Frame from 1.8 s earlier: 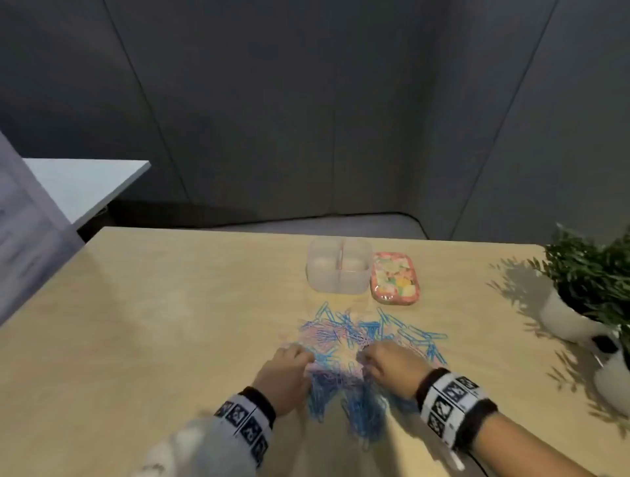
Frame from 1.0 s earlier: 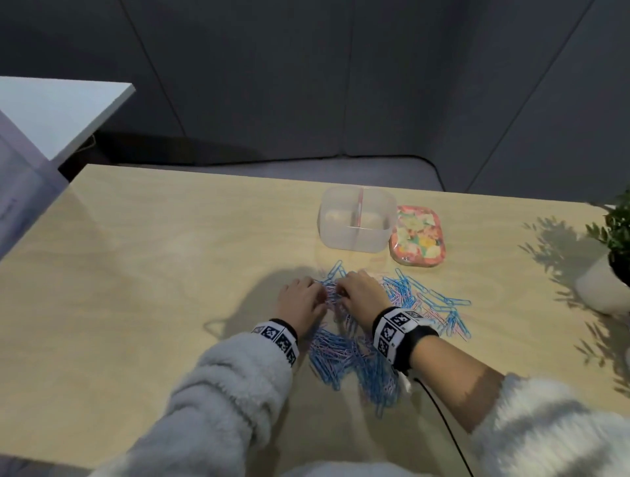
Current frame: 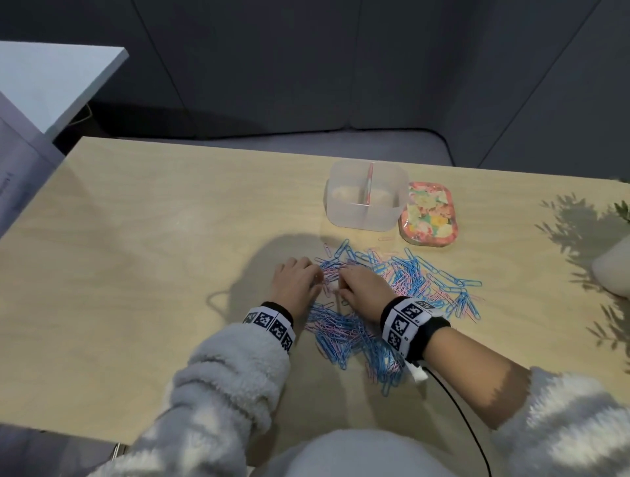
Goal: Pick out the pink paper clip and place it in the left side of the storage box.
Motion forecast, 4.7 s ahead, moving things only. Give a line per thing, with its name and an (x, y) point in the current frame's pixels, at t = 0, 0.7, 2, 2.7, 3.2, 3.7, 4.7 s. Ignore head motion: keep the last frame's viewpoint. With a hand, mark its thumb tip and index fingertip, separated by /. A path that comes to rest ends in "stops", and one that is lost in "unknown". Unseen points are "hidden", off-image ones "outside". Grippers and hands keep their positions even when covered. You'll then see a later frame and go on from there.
pink paper clip: hidden (326, 245) (316, 262) (349, 187) hidden hidden hidden
pink paper clip: hidden hidden (300, 273) (316, 266) hidden hidden hidden
left hand: (322, 279)/(322, 272) (319, 277)/(320, 272) (302, 279)/(296, 270) (314, 254)/(316, 253) (349, 180)/(351, 183) (337, 276)/(328, 272) (308, 264)/(315, 270)
right hand: (339, 287)/(343, 288) (336, 257)/(332, 250) (317, 266)/(320, 260) (356, 185)/(352, 190) (385, 220)/(375, 221) (366, 275)/(361, 269) (387, 263)/(379, 263)

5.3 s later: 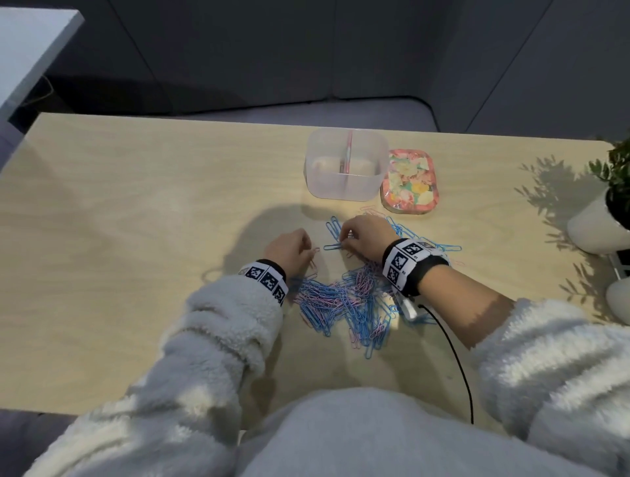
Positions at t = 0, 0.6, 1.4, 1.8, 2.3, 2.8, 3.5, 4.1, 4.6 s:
left hand: (313, 248)/(307, 247) (301, 240)/(307, 240) (310, 257)/(307, 255) (315, 232)/(309, 236) (331, 159)/(333, 155) (271, 228)/(279, 228) (263, 242)/(264, 243) (274, 260)/(276, 256) (288, 274)/(289, 271)
right hand: (343, 242)/(341, 241) (347, 249)/(345, 241) (358, 213)/(357, 222) (346, 251)/(355, 248) (352, 210)/(358, 214) (329, 154)/(322, 148) (298, 262)/(297, 264) (311, 261)/(307, 257) (330, 258)/(324, 251)

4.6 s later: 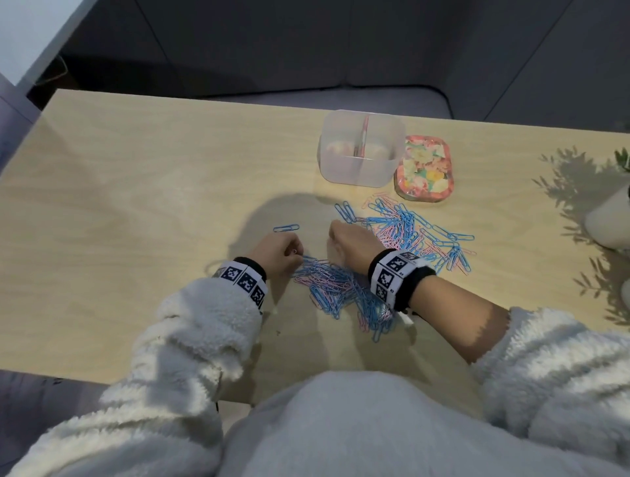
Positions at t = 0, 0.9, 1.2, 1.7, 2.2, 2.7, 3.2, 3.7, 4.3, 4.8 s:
pink paper clip: hidden hidden hidden (343, 236) (346, 242) (350, 248) (352, 193) (355, 138) hidden hidden
left hand: (299, 256)/(300, 254) (290, 259)/(288, 259) (291, 252)/(294, 254) (296, 232)/(293, 239) (300, 247)/(294, 245) (301, 246)/(303, 245) (301, 287)/(299, 279) (305, 250)/(298, 252) (342, 137)/(340, 140) (364, 230)/(370, 215)
right hand: (341, 242)/(335, 236) (334, 238)/(324, 238) (301, 266)/(307, 263) (343, 240)/(341, 235) (334, 249)/(335, 250) (340, 239)/(335, 242) (330, 268)/(336, 270) (354, 116)/(351, 123) (408, 173)/(392, 175) (400, 228)/(383, 215)

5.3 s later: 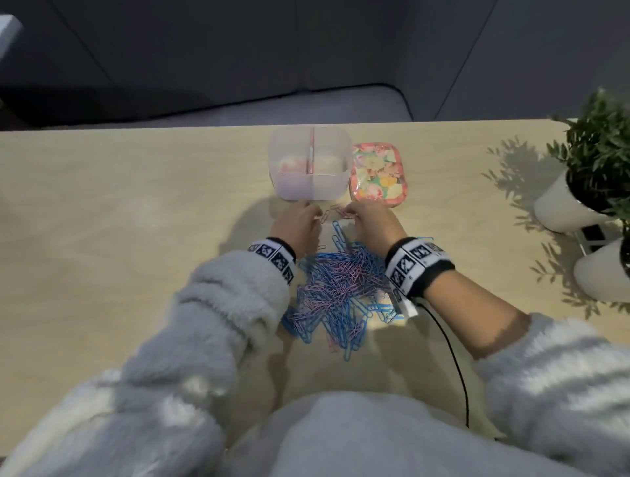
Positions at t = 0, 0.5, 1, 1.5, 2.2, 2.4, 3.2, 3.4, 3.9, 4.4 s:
pink paper clip: (340, 210) (324, 191) (308, 171) (291, 150) hidden hidden hidden hidden hidden hidden
pink paper clip: hidden hidden hidden hidden hidden hidden (413, 254) (403, 257) (420, 249) (439, 242)
left hand: (320, 218)/(320, 212) (314, 224)/(315, 221) (324, 235)/(318, 236) (306, 239)/(310, 238) (295, 166)/(302, 169) (353, 256)/(359, 243) (359, 229)/(361, 223) (354, 233)/(353, 229) (372, 230)/(369, 239) (356, 234)/(354, 237)
right hand: (352, 220)/(344, 212) (352, 225)/(345, 225) (354, 228)/(348, 228) (298, 142)/(290, 147) (406, 227)/(391, 229) (394, 259)/(384, 254) (413, 254)/(427, 260) (397, 260)/(410, 252) (418, 258)/(413, 258) (439, 248)/(429, 239)

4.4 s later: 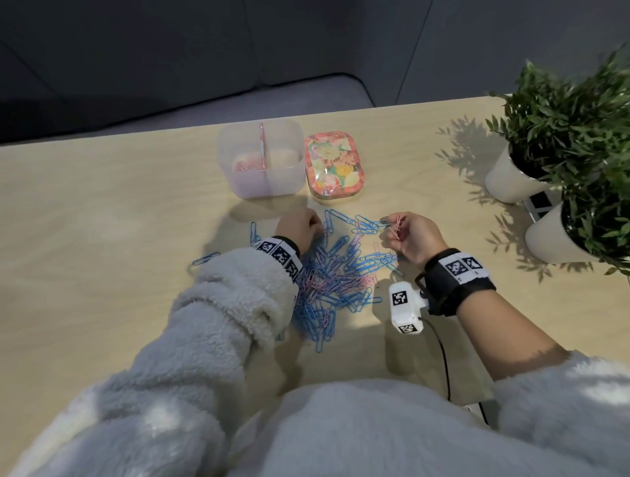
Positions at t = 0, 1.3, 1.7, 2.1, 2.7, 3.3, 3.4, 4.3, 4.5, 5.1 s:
left hand: (317, 225)/(317, 229) (295, 227)/(288, 236) (297, 233)/(290, 238) (282, 218)/(291, 227) (334, 231)/(331, 240) (323, 238)/(314, 247) (312, 229)/(305, 238) (213, 165)/(233, 152) (227, 209)/(243, 204) (333, 255)/(338, 252)
right hand: (399, 230)/(388, 222) (326, 223)/(329, 231) (315, 227)/(315, 228) (322, 216)/(325, 222) (359, 245)/(358, 241) (395, 239)/(386, 241) (379, 245)/(383, 255) (262, 139)/(265, 143) (229, 154)/(227, 155) (399, 222)/(391, 227)

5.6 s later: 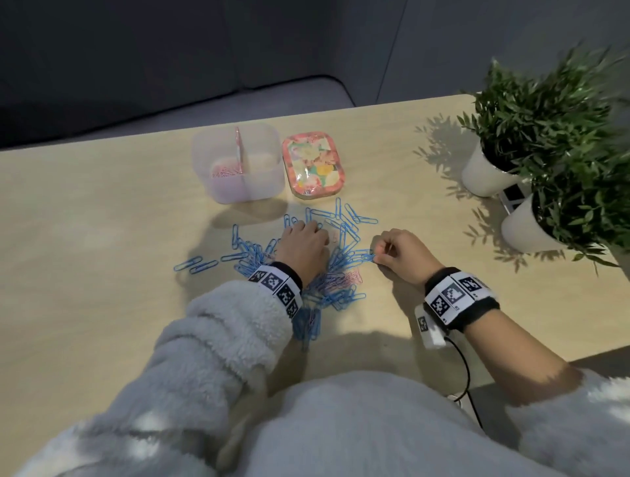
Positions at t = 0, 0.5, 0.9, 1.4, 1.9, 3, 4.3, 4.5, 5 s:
small bunch of pink paper clips: (352, 278) (352, 278) (352, 278) (352, 278) (352, 278) (353, 276) (346, 267) (349, 266) (356, 263)
left hand: (324, 243)/(324, 238) (324, 229)/(326, 226) (316, 235)/(315, 233) (323, 263)/(318, 262) (317, 254)/(317, 256) (332, 253)/(336, 251) (318, 244)/(316, 253) (313, 242)/(320, 244) (308, 275)/(304, 273)
right hand: (378, 261)/(380, 259) (416, 239)/(413, 239) (394, 269)/(392, 272) (346, 240)/(337, 243) (356, 248)/(358, 252) (351, 283)/(350, 272) (344, 266)/(353, 267) (352, 262)/(355, 265) (354, 252)/(347, 251)

